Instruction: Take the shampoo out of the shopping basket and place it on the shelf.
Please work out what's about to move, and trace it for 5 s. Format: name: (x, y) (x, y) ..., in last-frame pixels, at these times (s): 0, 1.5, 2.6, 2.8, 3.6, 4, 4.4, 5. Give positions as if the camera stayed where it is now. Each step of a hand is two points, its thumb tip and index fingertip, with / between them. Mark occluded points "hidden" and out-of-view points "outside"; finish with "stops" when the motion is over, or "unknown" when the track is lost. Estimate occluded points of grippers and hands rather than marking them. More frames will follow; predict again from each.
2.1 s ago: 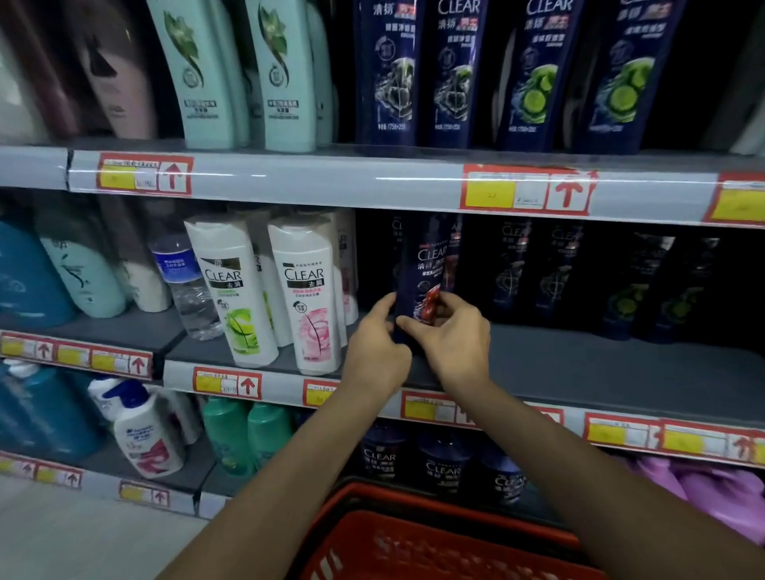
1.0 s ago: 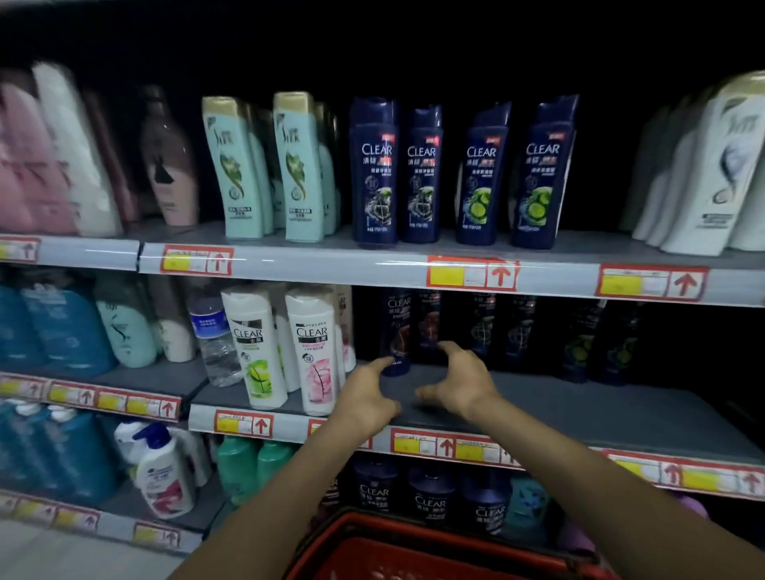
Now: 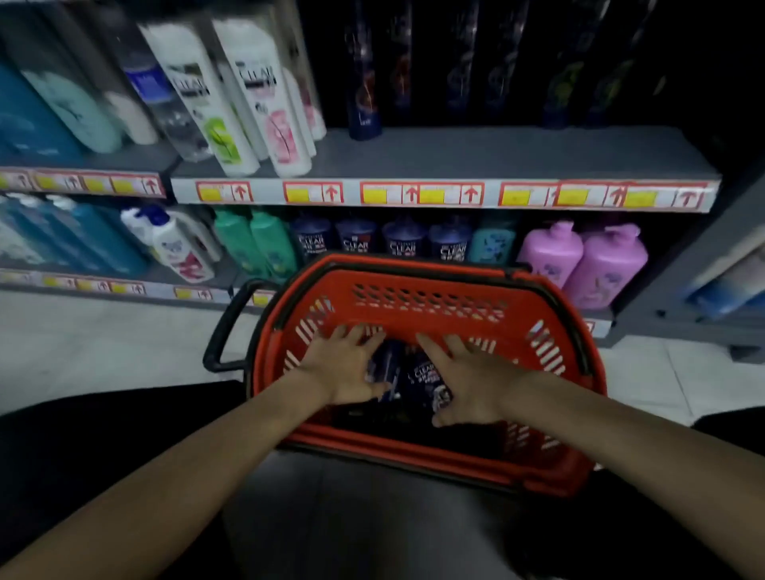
navy Clear shampoo bottle with red graphic: hidden (383, 371) (420, 308) (428, 296) (439, 207) (429, 134) (410, 86) (403, 65)
left hand: (390, 383)/(382, 326) (398, 373)/(372, 365) (375, 242)/(390, 282) (380, 240)/(397, 270) (397, 222)/(407, 234) (403, 173)/(409, 168) (398, 141)/(405, 100) (400, 140)/(392, 102)
right hand: (432, 420)/(421, 327) (440, 422)/(443, 388) (410, 331)/(423, 305) (423, 312)/(416, 296) (427, 235)/(427, 213) (417, 169)/(424, 148) (402, 121)/(412, 91) (405, 96)/(415, 87)

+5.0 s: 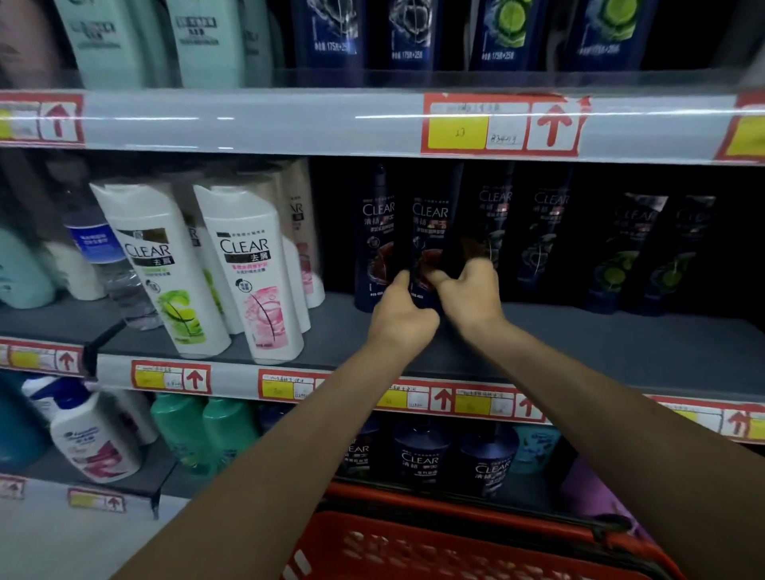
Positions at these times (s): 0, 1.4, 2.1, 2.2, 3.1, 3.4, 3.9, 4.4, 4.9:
navy Clear shampoo bottle with red graphic: (430, 237) (447, 284) stops
left hand: (424, 319)/(411, 271) outside/(403, 454) outside outside outside outside/(359, 579) (453, 532)/outside (454, 545)/(460, 560) (448, 558)/outside
right hand: (429, 268)/(441, 258) outside/(519, 471) outside outside outside outside outside/(466, 565) outside/(489, 566) (611, 539)/outside

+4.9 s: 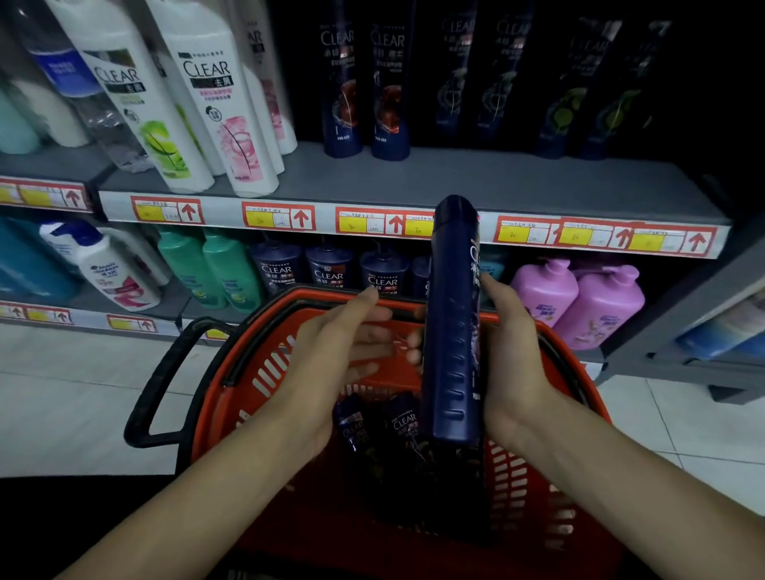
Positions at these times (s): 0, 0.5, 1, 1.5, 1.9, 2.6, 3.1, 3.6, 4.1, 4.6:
navy Clear shampoo bottle with red graphic: (454, 323) (421, 283) (376, 232) (349, 138) (353, 105) (348, 110) stops
navy Clear shampoo bottle with silver graphic: (409, 437) (409, 437) (409, 437) (409, 437) (409, 437) (409, 437) (409, 437) (409, 437) (409, 437) (428, 448)
left hand: (373, 292)/(393, 312) (406, 289)/(409, 278) (376, 269)/(364, 218) (346, 175)/(330, 150) (346, 130)/(323, 105) (342, 190)/(327, 126) (380, 220)/(339, 161) (395, 428)/(389, 377) (433, 431)/(420, 437) (437, 431)/(425, 439)
right hand: (478, 276)/(429, 321) (425, 266)/(418, 279) (371, 266)/(393, 246) (317, 135)/(348, 132) (328, 96)/(350, 101) (375, 168)/(393, 125) (409, 256)/(466, 150) (466, 475)/(463, 409) (524, 498)/(499, 471) (519, 501)/(504, 479)

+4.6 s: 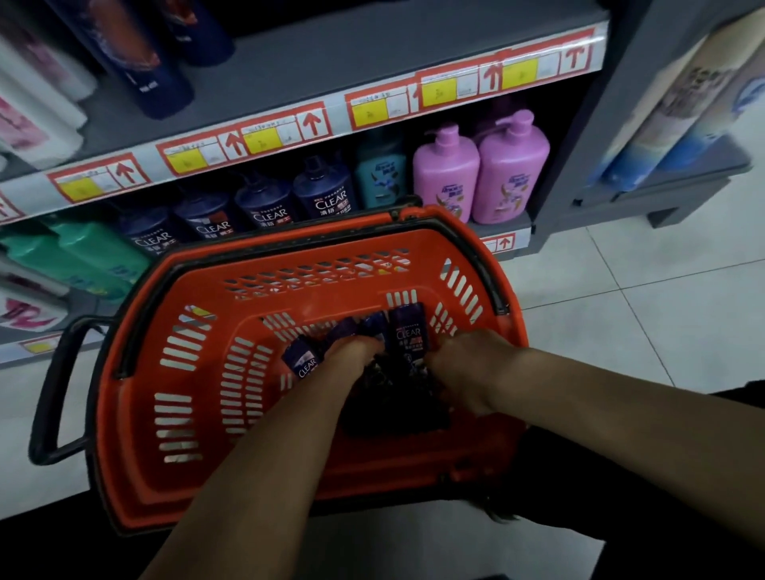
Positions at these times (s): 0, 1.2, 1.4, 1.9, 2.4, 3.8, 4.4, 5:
navy Clear shampoo bottle with silver graphic: (365, 365) (271, 268) (240, 249) (309, 263) (330, 212) outside outside outside
left hand: (382, 345)/(373, 355) (299, 269)/(264, 245) (262, 226)/(236, 216) (225, 194)/(264, 235) (255, 225)/(278, 234) (276, 36)/outside (239, 9)/outside (269, 68)/(222, 28)
right hand: (445, 386)/(433, 370) (301, 341)/(307, 282) (253, 351)/(279, 251) (292, 316)/(276, 272) (308, 269)/(291, 242) outside outside (287, 48)/outside

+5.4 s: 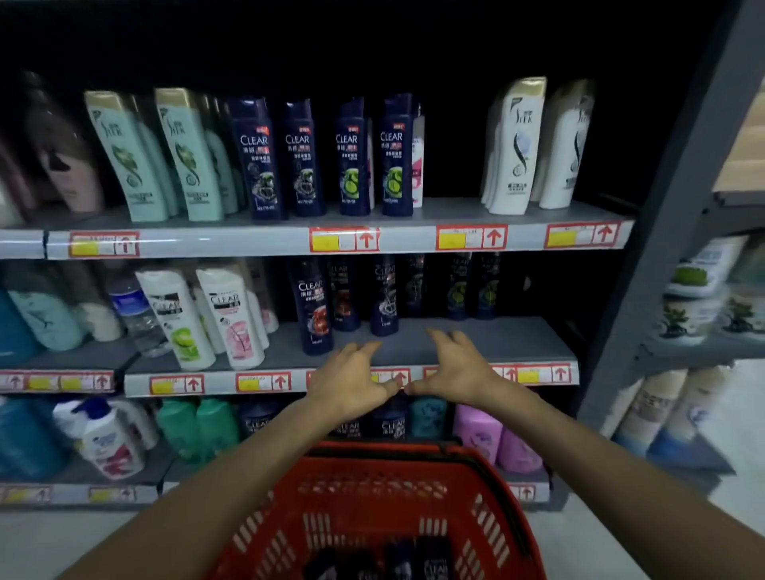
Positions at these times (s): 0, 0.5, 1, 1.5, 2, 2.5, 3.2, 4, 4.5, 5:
navy Clear shampoo bottle with silver graphic: (435, 562) (435, 562) (435, 562) outside outside (396, 523) (373, 456) (425, 433) (428, 368) (431, 340)
left hand: (402, 380)/(378, 338) (406, 545)/(394, 493) outside/(425, 553) (460, 579)/(421, 553) (453, 563)/(406, 559) (404, 487)/(378, 479) (376, 411)/(363, 434) (398, 434)/(405, 437) (436, 397)/(423, 380) (433, 344)/(417, 345)
right hand: (401, 390)/(430, 328) outside/(442, 512) outside outside outside (412, 579)/(416, 523) (379, 505)/(384, 453) (414, 476)/(413, 436) (408, 420)/(437, 373) (414, 367)/(433, 359)

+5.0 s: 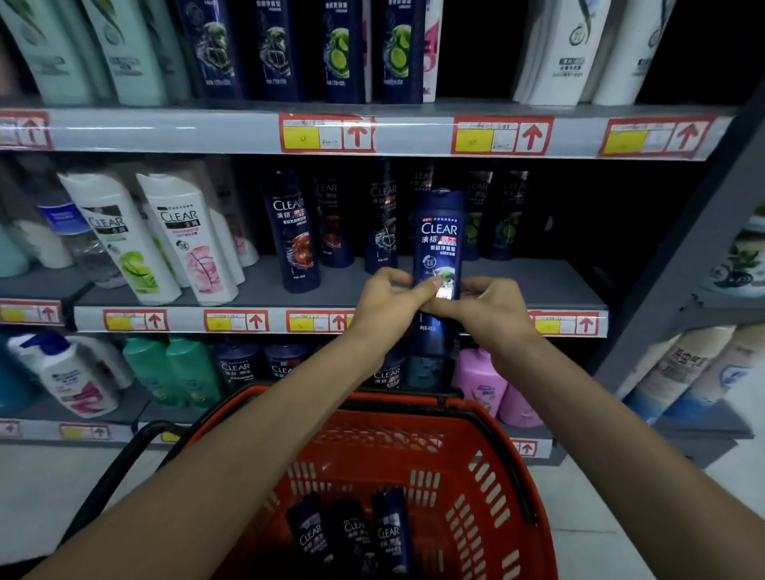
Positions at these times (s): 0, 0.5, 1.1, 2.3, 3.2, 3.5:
navy Clear shampoo bottle with silver graphic: (438, 270) (431, 216) (425, 213) (421, 223) stops
navy Clear shampoo bottle: (356, 541) (356, 541) (356, 541) (356, 541) (356, 541) (372, 561)
left hand: (440, 278)/(419, 280) (411, 267)/(404, 221) (416, 280)/(399, 238) (351, 507)/(351, 437) (341, 551)/(366, 525) (353, 531)/(363, 530)
right hand: (414, 304)/(437, 297) (413, 238)/(436, 227) (413, 250)/(434, 245) (421, 572)/(405, 460) outside/(436, 568) outside

